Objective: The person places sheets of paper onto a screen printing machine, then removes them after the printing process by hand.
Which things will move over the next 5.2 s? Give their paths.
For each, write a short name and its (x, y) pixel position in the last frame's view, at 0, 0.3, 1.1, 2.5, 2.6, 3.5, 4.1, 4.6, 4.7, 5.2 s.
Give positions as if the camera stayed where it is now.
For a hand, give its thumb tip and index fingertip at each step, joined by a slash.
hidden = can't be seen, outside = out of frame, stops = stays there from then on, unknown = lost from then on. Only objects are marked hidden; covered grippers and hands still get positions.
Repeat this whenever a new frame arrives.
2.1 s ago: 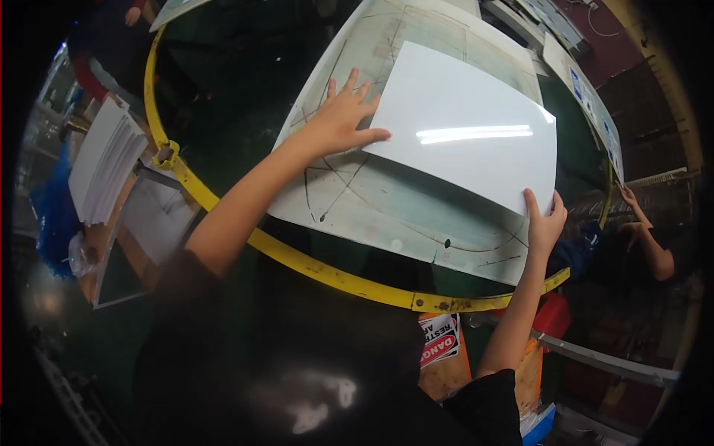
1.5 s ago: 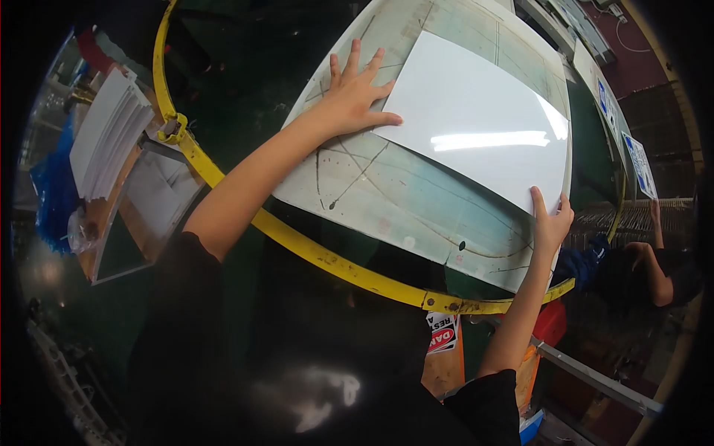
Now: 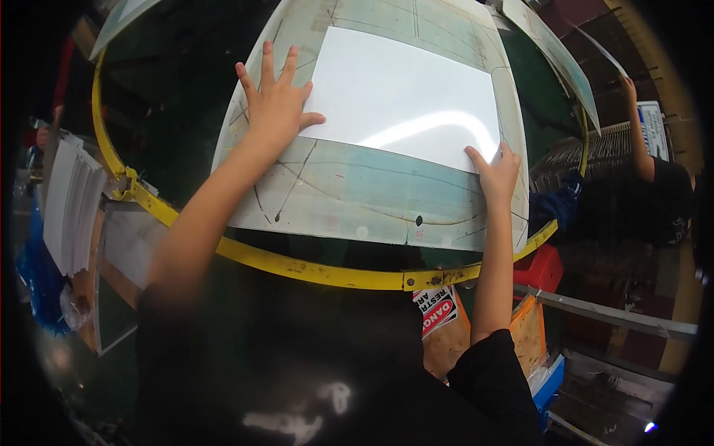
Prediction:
glossy white sheet: (404, 95) (406, 95) (443, 145) (443, 145) (443, 145) (443, 145) hidden hidden hidden hidden
glossy white sheet: hidden hidden (470, 428) (454, 434) (456, 434) (527, 433) (512, 170) (417, 91) (414, 91) (409, 95)
left hand: (317, 120)/(308, 89) (314, 122)/(304, 92) (423, 359)/(438, 342) (425, 386)/(441, 357) (426, 385)/(442, 355) (449, 431)/(471, 405) (411, 242)/(403, 193) (328, 116)/(315, 78) (327, 118)/(314, 80) (324, 120)/(311, 80)
right hand: (468, 148)/(502, 146) (466, 149)/(494, 138) (450, 391)/(475, 385) (463, 394)/(474, 390) (463, 395)/(474, 390) (581, 379)/(567, 384) (549, 263)/(567, 255) (479, 151)/(519, 146) (476, 152)/(515, 147) (469, 153)/(506, 147)

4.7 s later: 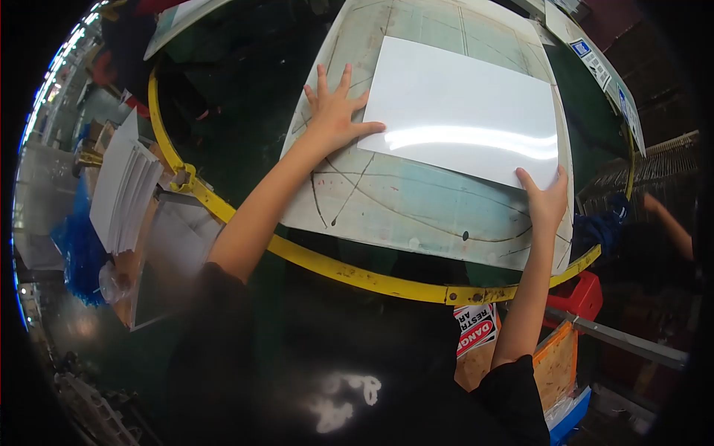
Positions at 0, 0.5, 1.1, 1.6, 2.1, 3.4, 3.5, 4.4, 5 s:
glossy white sheet: (463, 110) (459, 114) (463, 121) (472, 126) (472, 126) (472, 126) (472, 126) (472, 126) hidden
glossy white sheet: hidden hidden hidden hidden (481, 445) (583, 385) (575, 350) (542, 286) (499, 154)
left hand: (383, 133)/(370, 97) (380, 135)/(368, 96) (380, 133)/(368, 100) (385, 131)/(398, 106) (383, 350)/(422, 351) (468, 370)/(492, 361) (467, 355)/(485, 340) (445, 334)/(451, 307) (410, 213)/(405, 143)
right hand: (521, 171)/(559, 167) (515, 172)/(550, 167) (513, 172)/(549, 171) (541, 197)/(546, 182) (484, 403)/(500, 399) (598, 432)/(645, 378) (608, 376)/(630, 367) (555, 342)/(556, 335) (561, 221)/(585, 217)

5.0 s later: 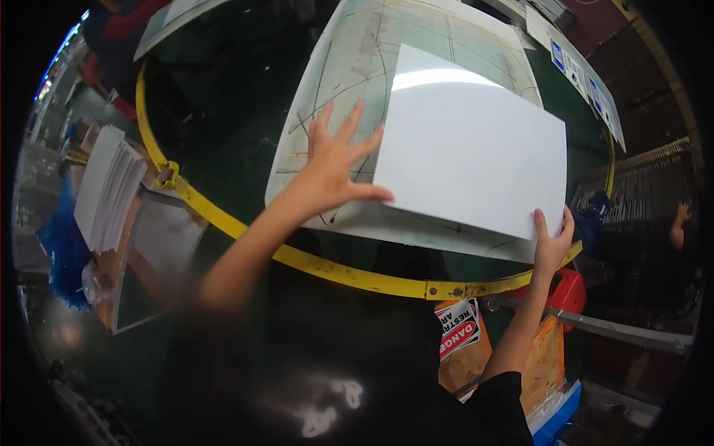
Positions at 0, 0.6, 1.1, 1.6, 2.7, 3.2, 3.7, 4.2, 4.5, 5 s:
glossy white sheet: (474, 145) (417, 100) (414, 99) (420, 103) (498, 166) stops
glossy white sheet: hidden hidden hidden hidden hidden (470, 441) (471, 433) outside (511, 424) (541, 362)
left hand: (387, 200)/(382, 134) (348, 147)/(343, 98) (348, 147)/(343, 99) (348, 144)/(343, 104) (362, 140)/(358, 122) (398, 369)/(403, 362) (425, 425)/(429, 420) (449, 443)/(480, 420) (450, 426)/(469, 416) (463, 393)/(466, 384)
right hand: (539, 210)/(563, 207) (496, 153)/(532, 153) (492, 153)/(527, 152) (489, 157)/(525, 156) (527, 212)/(543, 195) (468, 406)/(490, 403) (510, 417)/(503, 419) (569, 431)/(555, 443) outside/(576, 423) (584, 400)/(590, 395)

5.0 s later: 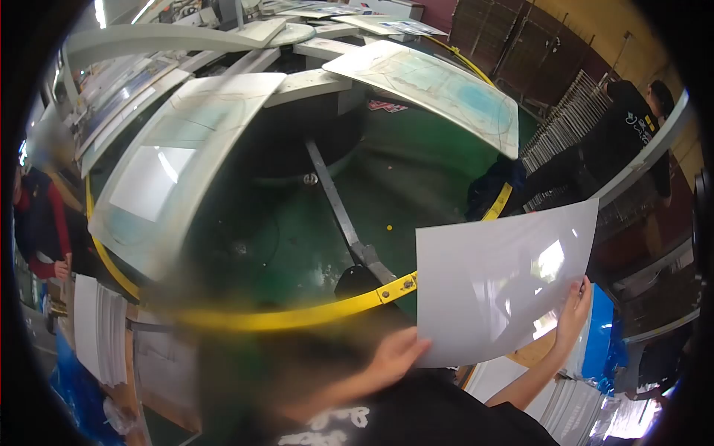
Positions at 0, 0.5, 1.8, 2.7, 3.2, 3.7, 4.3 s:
glossy white sheet: (500, 284) (418, 222) (310, 163) (308, 165) (317, 166) stops
left hand: (428, 342)/(432, 336) (344, 278)/(332, 260) (260, 211)/(244, 183) (258, 207)/(244, 188) (266, 220)/(267, 188) (353, 307)/(361, 290) (372, 324)/(380, 310)
right hand: (576, 283)/(585, 277) (506, 242)/(521, 233) (358, 171)/(391, 148) (361, 178)/(388, 158) (420, 218)/(429, 191) (488, 353)/(503, 345) (495, 359)/(503, 351)

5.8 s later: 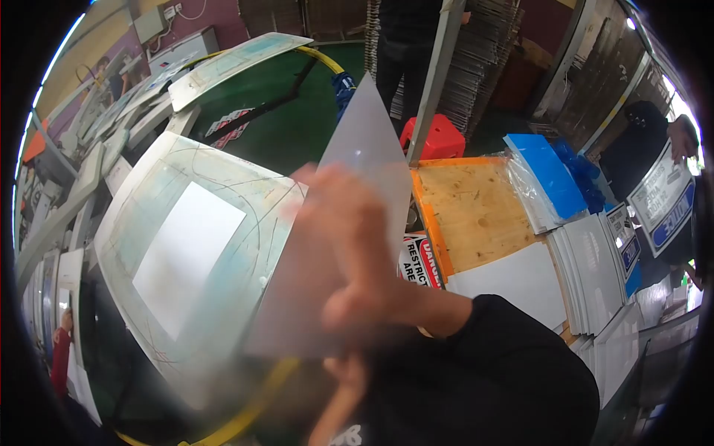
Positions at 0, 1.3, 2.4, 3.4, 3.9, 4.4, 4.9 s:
glossy white sheet: (335, 240) (405, 250) (342, 280) (344, 277) (325, 281) (241, 256) (167, 258)
left hand: (350, 336)/(349, 329) (362, 328)/(356, 303) (323, 349)/(311, 343) (323, 350)/(315, 343) (285, 376)/(273, 372) (231, 344)/(197, 335) (170, 322)/(143, 313)
right hand: (330, 316)/(295, 205) (398, 245)/(383, 237) (392, 243)/(371, 255) (388, 242)/(372, 252) (383, 249)/(377, 242) (336, 221)/(344, 189) (219, 222)/(223, 190)

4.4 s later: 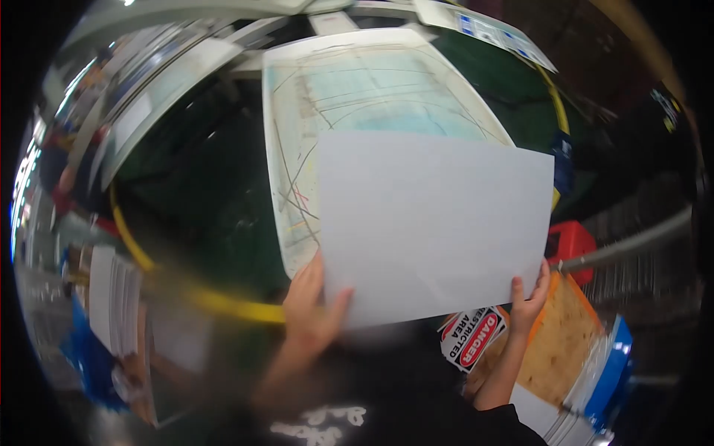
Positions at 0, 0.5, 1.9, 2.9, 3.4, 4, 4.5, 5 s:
glossy white sheet: (433, 223) (347, 140) (338, 148) (355, 152) stops
glossy white sheet: (533, 408) (533, 408) (533, 408) (533, 408) (510, 434) (540, 437) (593, 336) (469, 299)
left hand: (350, 291)/(323, 249) (286, 194)/(261, 156) (283, 189)/(265, 164) (342, 239)/(342, 224) (444, 370)/(453, 371) (442, 374)/(451, 371) (455, 380)/(458, 367) (387, 354)/(375, 324)
right hand: (518, 276)/(540, 257) (431, 168)/(456, 145) (400, 165)/(422, 147) (496, 326)/(518, 306) (507, 390)/(518, 383) (569, 366)/(562, 390) (543, 382)/(579, 335) (564, 306)/(562, 304)

